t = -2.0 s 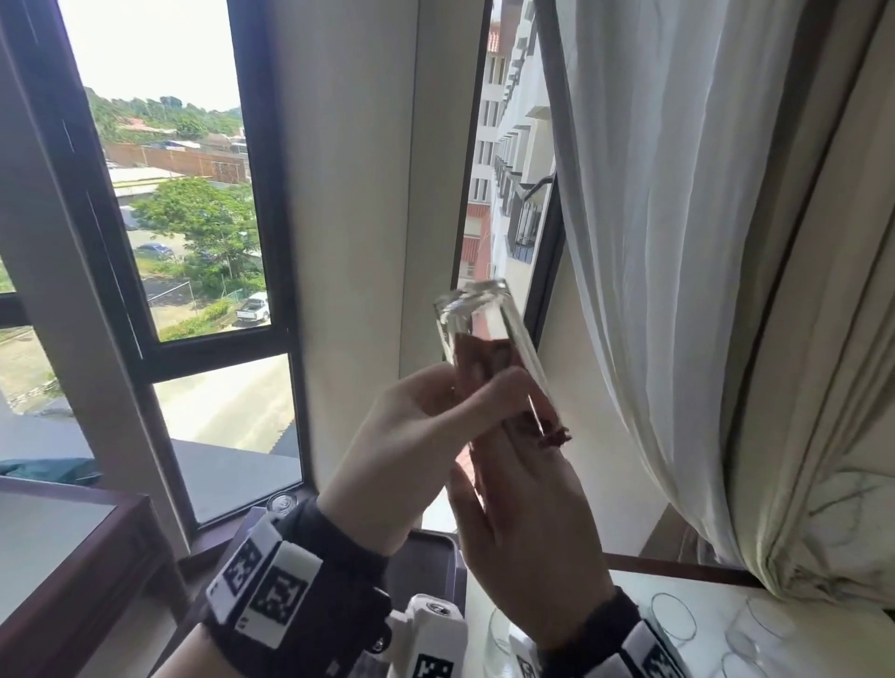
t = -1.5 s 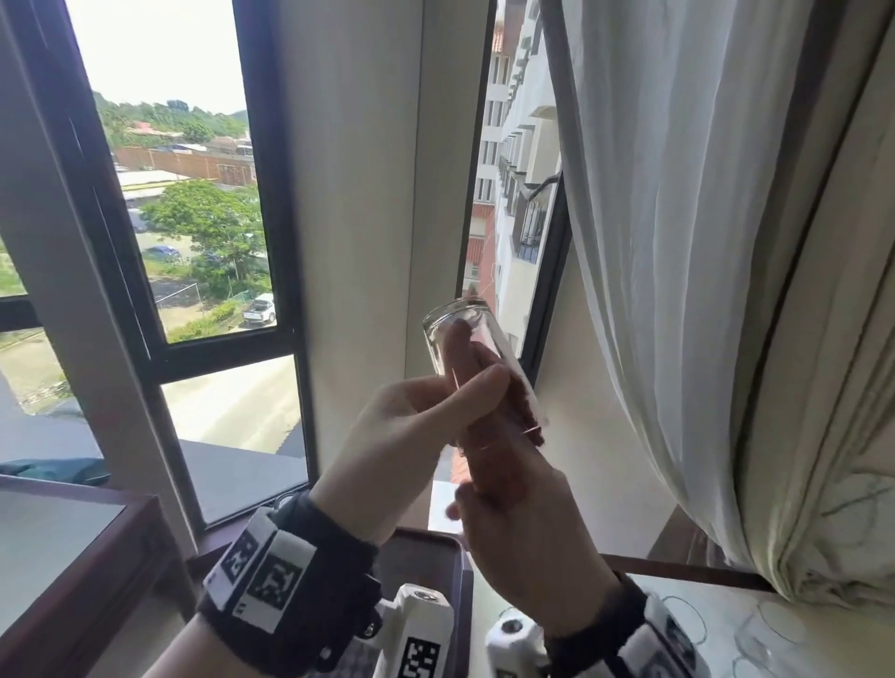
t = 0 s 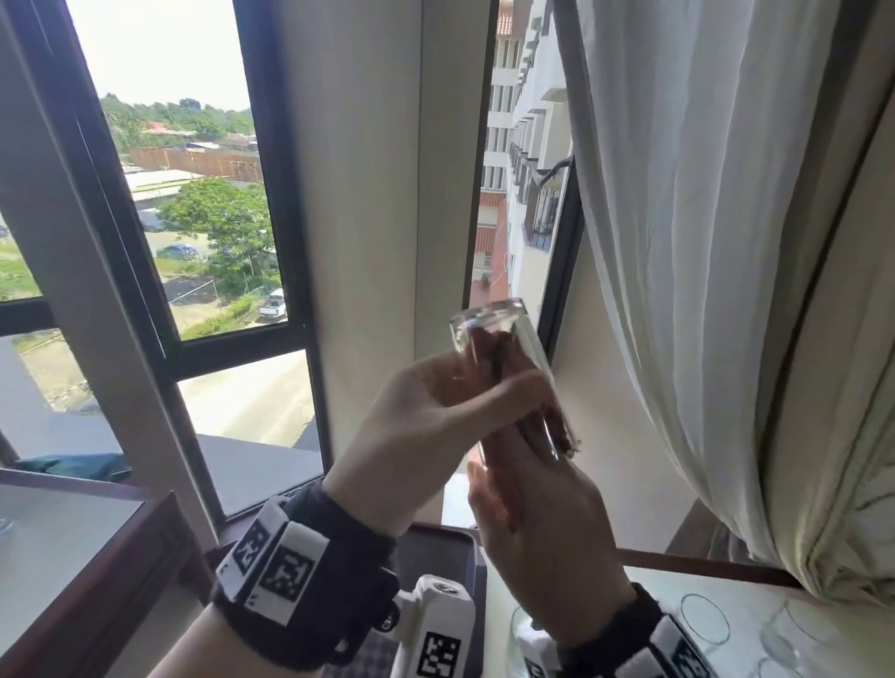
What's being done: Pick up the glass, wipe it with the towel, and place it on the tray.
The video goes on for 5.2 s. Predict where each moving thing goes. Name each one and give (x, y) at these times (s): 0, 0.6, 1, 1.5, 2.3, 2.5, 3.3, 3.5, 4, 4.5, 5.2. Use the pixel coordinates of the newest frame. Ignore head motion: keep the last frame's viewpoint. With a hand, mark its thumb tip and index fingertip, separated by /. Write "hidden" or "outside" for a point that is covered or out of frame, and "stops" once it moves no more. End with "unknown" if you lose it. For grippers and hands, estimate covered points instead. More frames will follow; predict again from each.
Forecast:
red towel: (510, 405) (503, 436) (501, 433) (543, 441) (524, 446) (531, 472) (454, 505) (417, 550) (433, 528) (379, 628) (474, 633)
clear drinking glass: (513, 382) (507, 416) (506, 422) (505, 404) (538, 447) (554, 466) (465, 525) (401, 506) (261, 523) (280, 554) (290, 542)
left hand: (544, 393)/(531, 399) (512, 421)/(519, 433) (520, 421)/(520, 432) (477, 399)/(503, 411) (541, 415)/(529, 443) (523, 447)/(520, 443) (477, 485)/(465, 483) (394, 498)/(393, 465) (287, 518)/(279, 495) (306, 557)/(279, 543) (304, 552)/(280, 530)
right hand: (474, 476)/(469, 393) (463, 492)/(455, 431) (451, 505)/(460, 434) (503, 449)/(510, 480) (482, 516)/(464, 452) (458, 548)/(466, 501) (395, 612)/(405, 580) (391, 620)/(339, 518) (413, 555)/(401, 509) (374, 626)/(360, 610) (475, 648)/(455, 613)

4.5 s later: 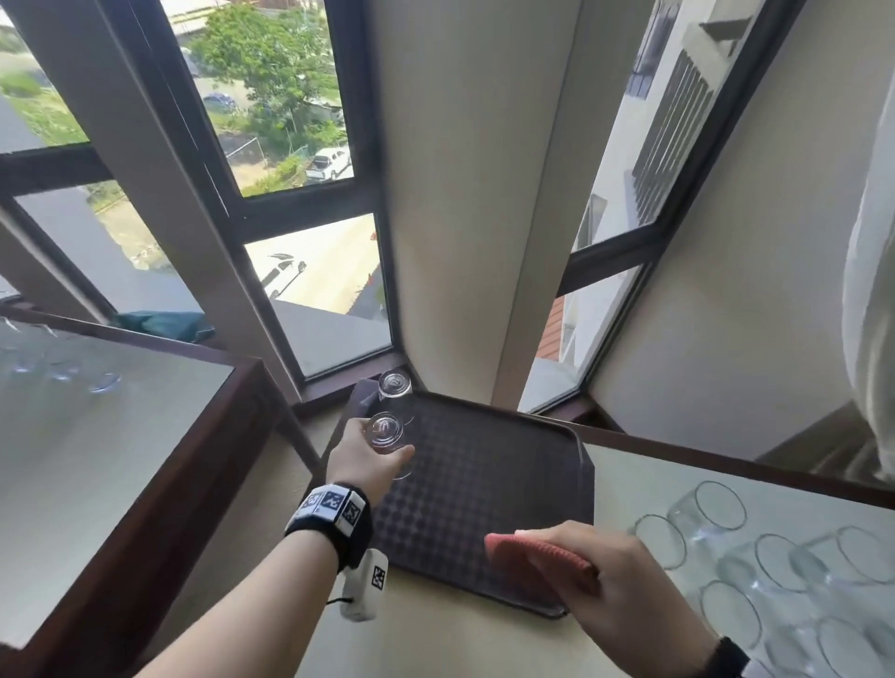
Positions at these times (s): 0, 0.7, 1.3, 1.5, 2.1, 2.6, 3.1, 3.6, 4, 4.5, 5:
red towel: (538, 562) (653, 579) (857, 606) (891, 616) (860, 532) outside outside outside outside outside outside
clear drinking glass: (390, 446) (392, 428) (408, 439) stops
clear drinking glass: (653, 544) (653, 544) (653, 544) (653, 544) (723, 478) (875, 339) outside outside outside outside (871, 296)
left hand: (411, 445)/(380, 427) (404, 436)/(376, 411) (648, 570)/(622, 486) (680, 580)/(663, 502) (740, 439)/(706, 434) outside outside outside/(889, 248) outside outside outside/(885, 274)
right hand: (532, 559)/(511, 537) (647, 590)/(631, 556) (848, 597)/(851, 591) (887, 612)/(886, 588) (872, 514)/(857, 511) outside outside outside outside outside outside

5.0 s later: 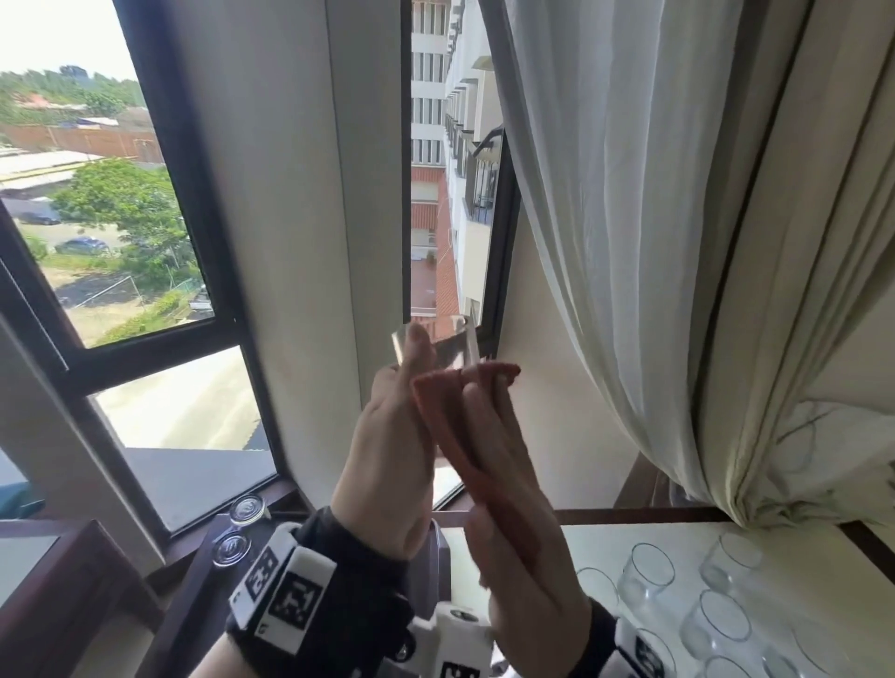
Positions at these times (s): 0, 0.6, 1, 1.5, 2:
red towel: (464, 426) (516, 420) (524, 392) (528, 403) (562, 393)
clear drinking glass: (438, 384) (469, 417) (478, 427) (477, 423) (506, 435)
left hand: (437, 330)/(465, 368) (462, 359)/(494, 383) (472, 359)/(494, 378) (467, 354)/(494, 375) (525, 400)/(503, 402)
right hand: (469, 491)/(461, 406) (501, 460)/(502, 372) (513, 423)/(518, 336) (529, 425)/(508, 354) (554, 417)/(564, 365)

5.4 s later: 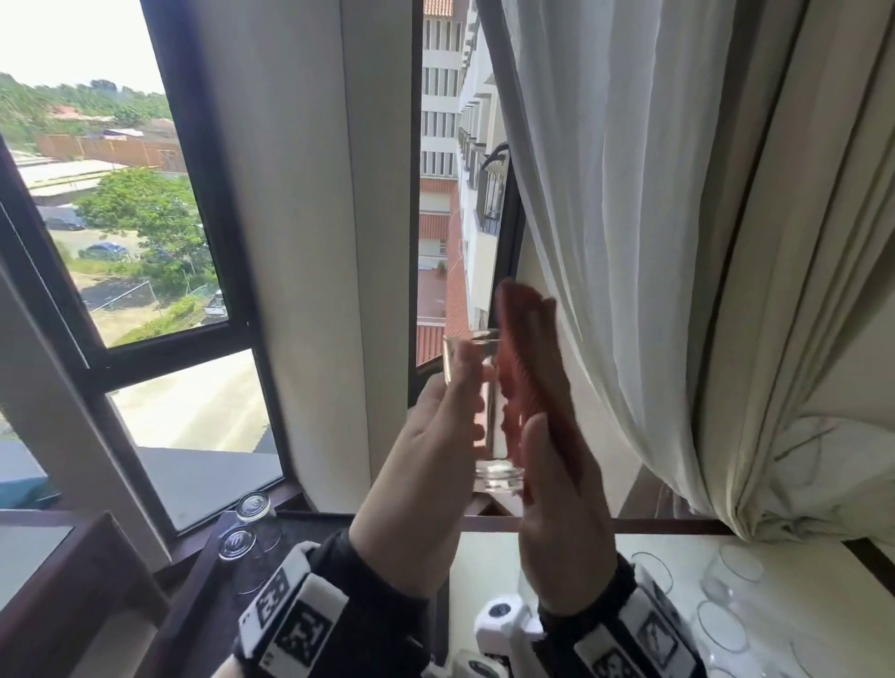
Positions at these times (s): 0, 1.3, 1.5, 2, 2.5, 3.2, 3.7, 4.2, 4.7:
red towel: (531, 384) (470, 482) (543, 381) (536, 394) (526, 402) (510, 409) (491, 398) (483, 383) (547, 384)
clear drinking glass: (484, 412) (439, 385) (490, 428) (488, 425) (479, 409) (462, 417) (456, 410) (450, 387) (494, 415)
left hand: (476, 352)/(516, 381) (490, 355)/(443, 355) (500, 388)/(492, 388) (475, 373)/(489, 380) (462, 352)/(483, 370) (465, 352)/(489, 381) (450, 342)/(469, 375) (431, 317)/(481, 355) (471, 355)/(506, 387)
right hand: (533, 425)/(511, 367) (425, 552)/(426, 486) (492, 437)/(518, 380) (489, 445)/(523, 385) (518, 453)/(483, 424) (507, 444)/(482, 378) (480, 461)/(466, 377) (481, 447)/(466, 365) (544, 422)/(521, 377)

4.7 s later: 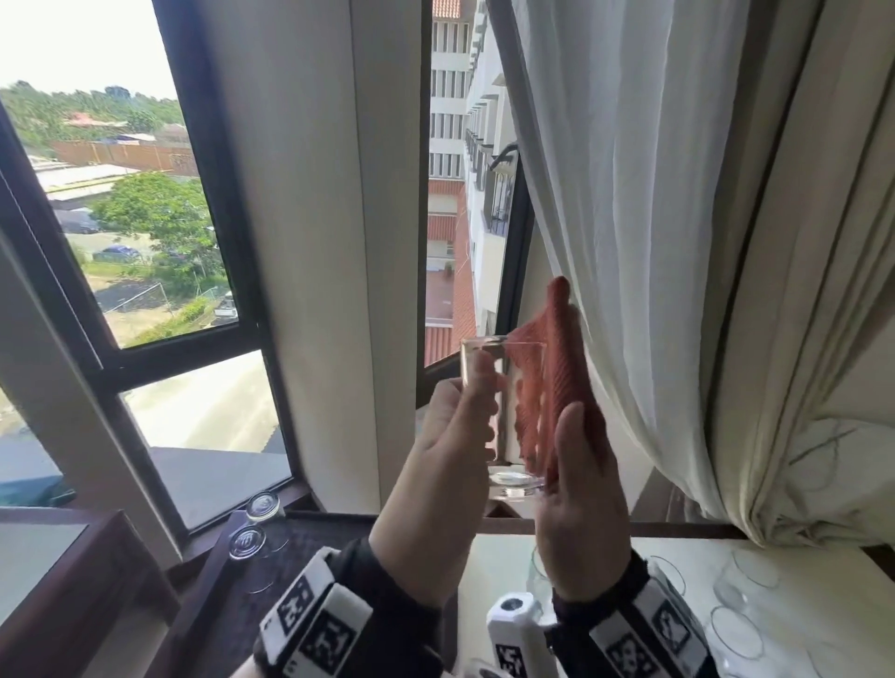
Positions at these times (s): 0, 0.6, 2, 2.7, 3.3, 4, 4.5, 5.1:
red towel: (559, 384) (508, 393) (499, 392) (472, 396) (498, 414) (523, 412) (544, 431) (537, 419)
clear drinking glass: (505, 415) (470, 410) (417, 426) (425, 453) (448, 465) (465, 476) (490, 440) (477, 354)
left hand: (482, 355)/(517, 388) (464, 360)/(494, 375) (448, 477)/(410, 392) (469, 503)/(431, 411) (490, 521)/(447, 422) (495, 523)/(444, 423) (500, 459)/(500, 438) (492, 360)/(521, 390)
right hand: (556, 423)/(532, 377) (503, 443)/(487, 364) (503, 419)/(462, 374) (480, 447)/(454, 391) (493, 452)/(463, 401) (546, 395)/(489, 403) (550, 451)/(501, 419) (482, 470)/(491, 385)

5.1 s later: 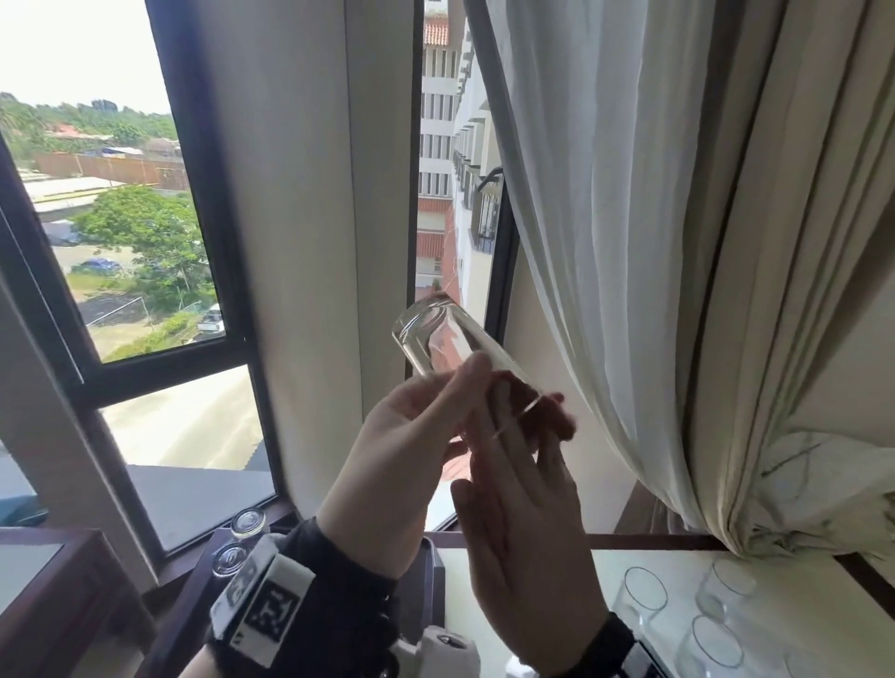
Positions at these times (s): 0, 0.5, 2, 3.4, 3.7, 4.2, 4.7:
red towel: (520, 426) (507, 436) (503, 420) (499, 428) (489, 434) (473, 431) (457, 444)
clear drinking glass: (464, 366) (504, 392) (493, 387) (478, 403) (464, 400) (466, 407) (451, 416)
left hand: (478, 371)/(505, 400) (512, 404)/(512, 423) (517, 384)/(505, 413) (462, 401)/(482, 402) (481, 370)/(484, 416) (477, 385)/(477, 417) (467, 389)/(461, 422)
right hand: (469, 476)/(477, 395) (442, 497)/(436, 462) (464, 478)/(462, 408) (510, 418)/(468, 418) (446, 477)/(446, 412) (435, 494)/(435, 423) (428, 502)/(427, 464)

